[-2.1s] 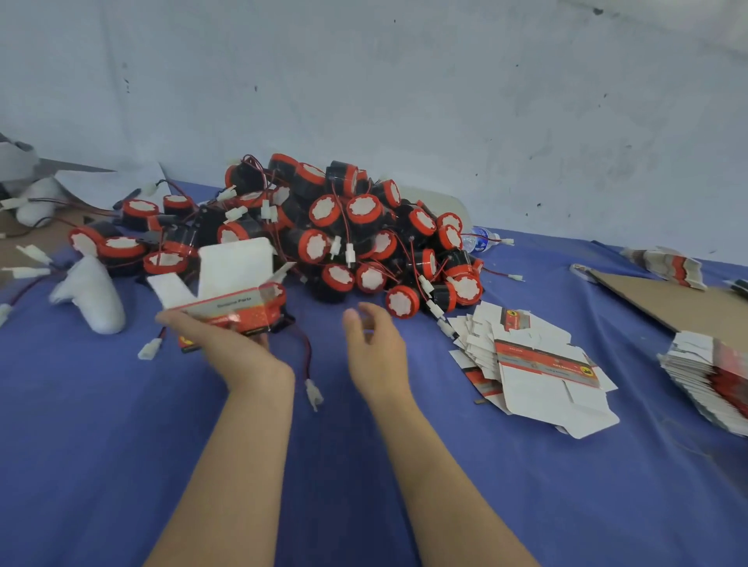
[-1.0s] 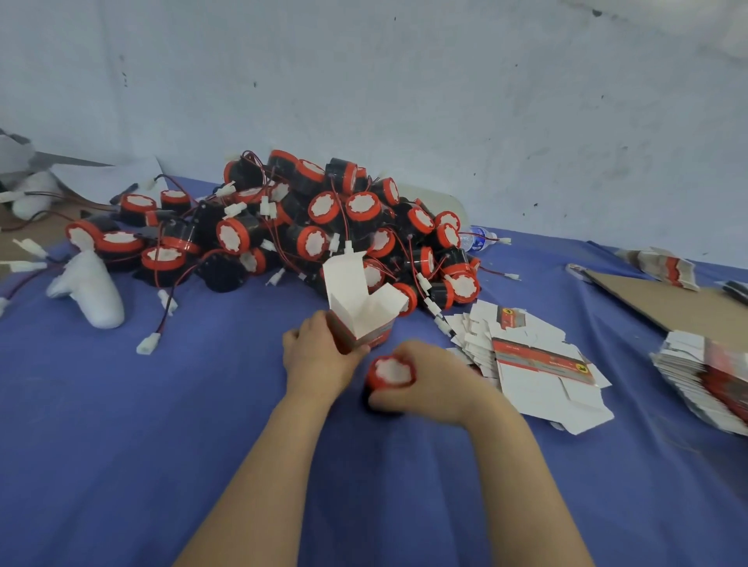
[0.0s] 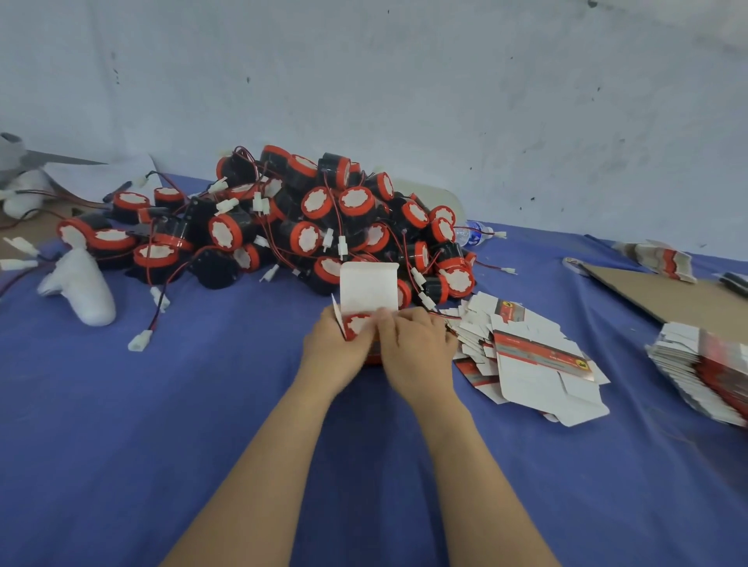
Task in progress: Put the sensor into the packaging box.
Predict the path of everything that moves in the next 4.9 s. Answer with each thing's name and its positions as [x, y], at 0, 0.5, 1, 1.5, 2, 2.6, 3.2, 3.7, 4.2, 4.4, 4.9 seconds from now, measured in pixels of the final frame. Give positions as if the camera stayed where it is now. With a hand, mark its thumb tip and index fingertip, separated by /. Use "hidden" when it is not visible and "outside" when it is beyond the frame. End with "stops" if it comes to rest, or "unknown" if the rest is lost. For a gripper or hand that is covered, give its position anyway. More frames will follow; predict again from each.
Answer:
left hand: [373, 313]/[358, 309] [373, 325]/[350, 310] [378, 324]/[353, 313] [374, 326]/[349, 313] [375, 327]/[351, 313] [377, 327]/[351, 313] [378, 327]/[352, 312] [377, 326]/[349, 314] [373, 324]/[340, 317] [360, 324]/[347, 319] [361, 322]/[350, 314]
right hand: [384, 310]/[378, 328] [446, 314]/[430, 302] [375, 313]/[381, 320] [413, 314]/[404, 308] [413, 305]/[412, 278] [408, 311]/[406, 320] [406, 314]/[401, 325] [388, 321]/[393, 321] [393, 322]/[381, 320] [391, 326]/[384, 332] [398, 315]/[391, 297]

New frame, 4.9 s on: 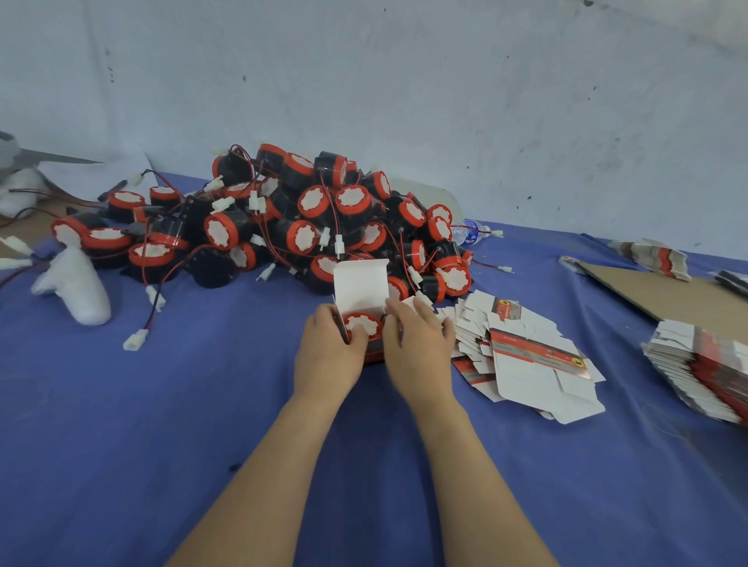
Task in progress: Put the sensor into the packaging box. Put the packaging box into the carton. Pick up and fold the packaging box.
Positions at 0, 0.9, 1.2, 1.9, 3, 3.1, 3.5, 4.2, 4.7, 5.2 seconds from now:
red and white packaging box: [363, 327] [370, 326] [374, 328] [378, 341] outside outside hidden hidden hidden hidden
red and white packaging box: [541, 365] [541, 365] [541, 365] [541, 365] [541, 365] [541, 365] [541, 365] [527, 356] [534, 316] [348, 244]
left hand: [358, 321]/[347, 312] [359, 320]/[337, 304] [356, 315]/[355, 300] [374, 325]/[373, 303] outside outside unknown
right hand: [395, 313]/[388, 295] [415, 303]/[413, 291] [395, 324]/[398, 300] [392, 337]/[390, 302] outside outside unknown

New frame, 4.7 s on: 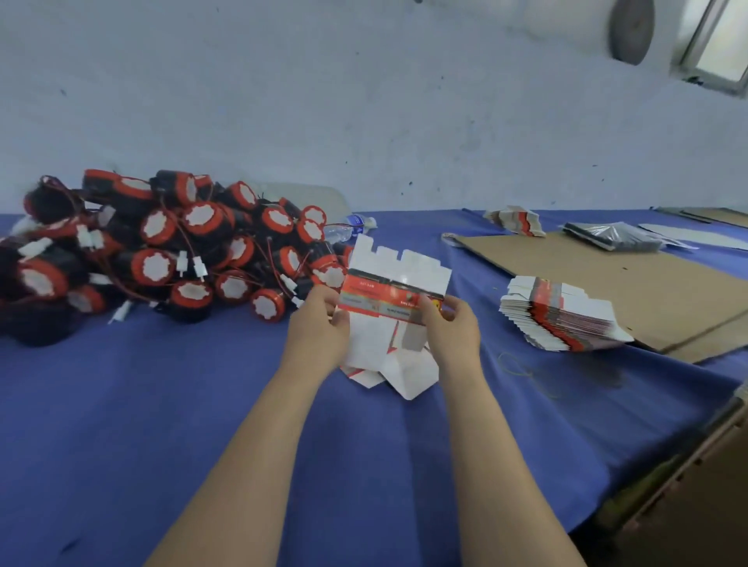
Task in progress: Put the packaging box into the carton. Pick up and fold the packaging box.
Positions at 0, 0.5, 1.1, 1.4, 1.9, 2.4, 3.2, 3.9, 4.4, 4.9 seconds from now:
red and white packaging box: [392, 302] [178, 272] [150, 315] [143, 320] [155, 329] [209, 324] [172, 336] [183, 343] stops
left hand: [341, 309]/[346, 302] [168, 246]/[104, 257] [139, 311]/[81, 305] [135, 311]/[80, 320] [122, 322]/[100, 305] [174, 340]/[177, 297] [132, 313]/[133, 300] [134, 311]/[148, 304] [151, 321]/[142, 307] [150, 333]/[151, 301]
right hand: [421, 296]/[436, 294] [210, 299]/[220, 288] [189, 308]/[192, 309] [174, 322]/[190, 310] [170, 327]/[196, 297] [218, 302]/[218, 287] [186, 340]/[187, 307] [215, 322]/[207, 324] [224, 320]/[204, 333] [201, 328]/[209, 305]

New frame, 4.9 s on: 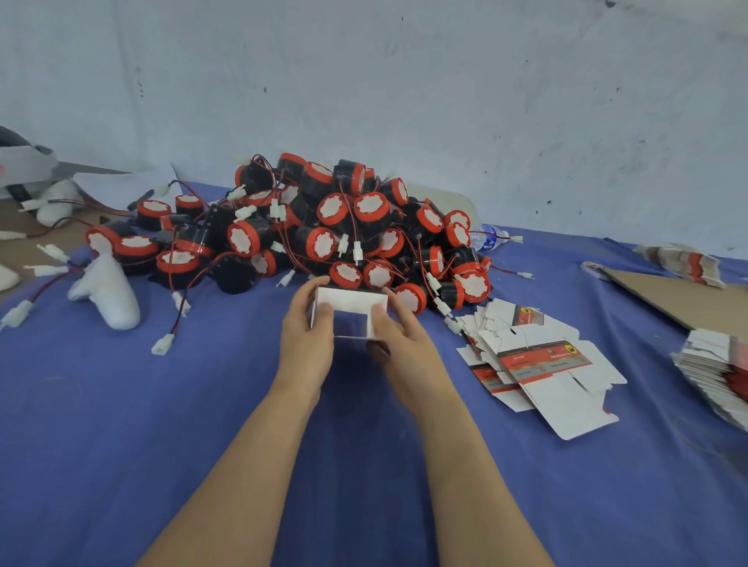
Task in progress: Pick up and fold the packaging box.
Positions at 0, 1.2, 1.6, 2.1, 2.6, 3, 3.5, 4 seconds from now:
red and white packaging box: [349, 314] [364, 317] [359, 305] [362, 298] [360, 300] [355, 309] [356, 295] [373, 317]
left hand: [326, 302]/[335, 274] [356, 311]/[346, 278] [338, 295]/[335, 273] [340, 306]/[356, 306] [351, 290]/[336, 293] [324, 317]/[330, 285] [334, 275]/[350, 279] [357, 282]/[377, 291]
right hand: [368, 307]/[374, 288] [372, 311]/[390, 284] [385, 305]/[385, 295] [347, 301]/[366, 290] [354, 338]/[331, 326] [375, 298]/[372, 290] [400, 286]/[361, 304] [414, 304]/[395, 327]

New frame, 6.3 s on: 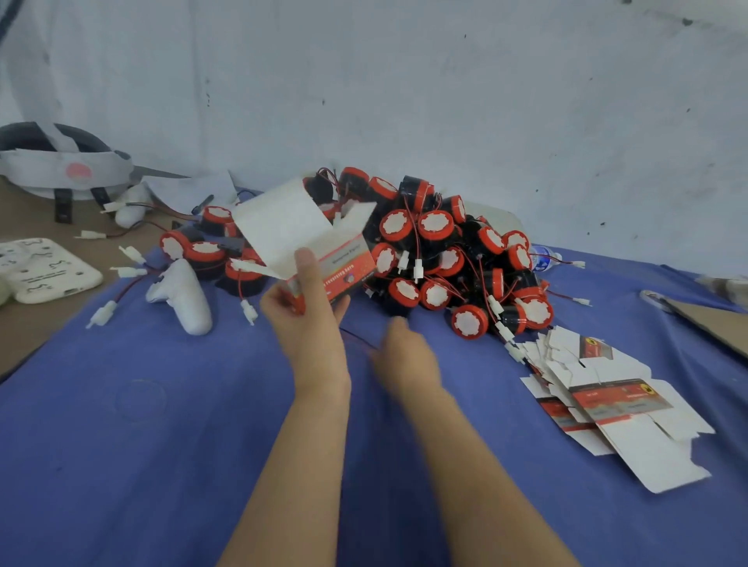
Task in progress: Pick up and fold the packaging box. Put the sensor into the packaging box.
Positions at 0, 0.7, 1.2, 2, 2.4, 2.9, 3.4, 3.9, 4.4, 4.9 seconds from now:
red and white packaging box: [320, 255] [368, 297] [430, 352] [427, 351] [428, 351] [442, 356] [432, 357] [431, 356] [432, 356] [436, 351]
round red and black sensor with wire: hidden [487, 325] [435, 339] [430, 360] [426, 358] [436, 361] stops
left hand: [301, 250]/[310, 265] [369, 305]/[349, 292] [446, 365]/[432, 367] [429, 354]/[411, 346] [434, 354]/[419, 345] [438, 356]/[420, 337] [437, 349]/[413, 340] [446, 348]/[410, 342] [446, 354]/[414, 346] [452, 355]/[408, 334]
right hand: [382, 349]/[386, 338] [468, 317]/[497, 307] [455, 331]/[446, 335] [456, 372]/[453, 368] [434, 340]/[438, 347] [489, 322]/[505, 318] [454, 357]/[460, 367] [448, 332]/[464, 347] [457, 342]/[457, 345] [464, 345]/[477, 324]

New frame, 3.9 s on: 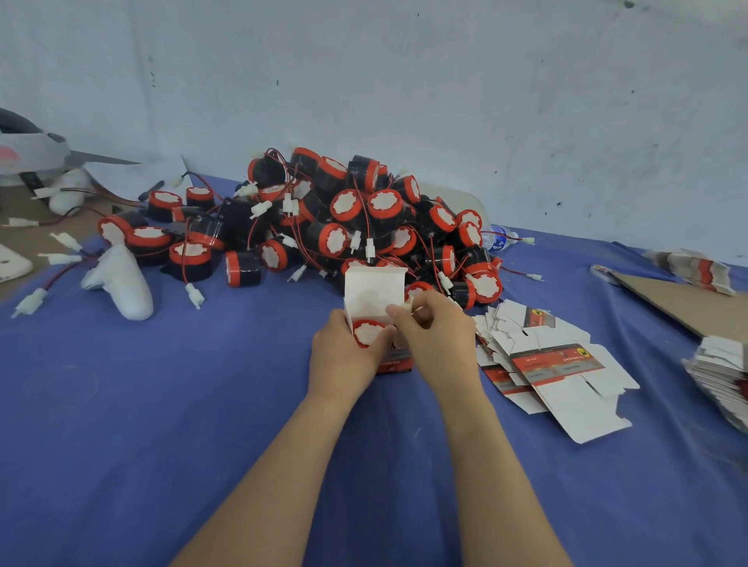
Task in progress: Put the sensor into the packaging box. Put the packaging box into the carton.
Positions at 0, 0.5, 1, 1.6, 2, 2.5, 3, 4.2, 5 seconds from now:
red and white packaging box: [379, 331] [380, 330] [384, 326] [387, 326] [387, 335] [388, 337] [392, 331] outside hidden
left hand: [392, 322]/[359, 318] [392, 328]/[362, 321] [398, 328]/[356, 310] [365, 315]/[367, 295] [370, 317]/[372, 307] [377, 318]/[375, 301] [368, 322]/[378, 298] outside outside
right hand: [391, 305]/[405, 318] [404, 316]/[405, 319] [411, 319]/[424, 298] [401, 325]/[430, 287] [395, 344]/[387, 314] [407, 323]/[401, 308] [406, 316]/[414, 302] outside outside

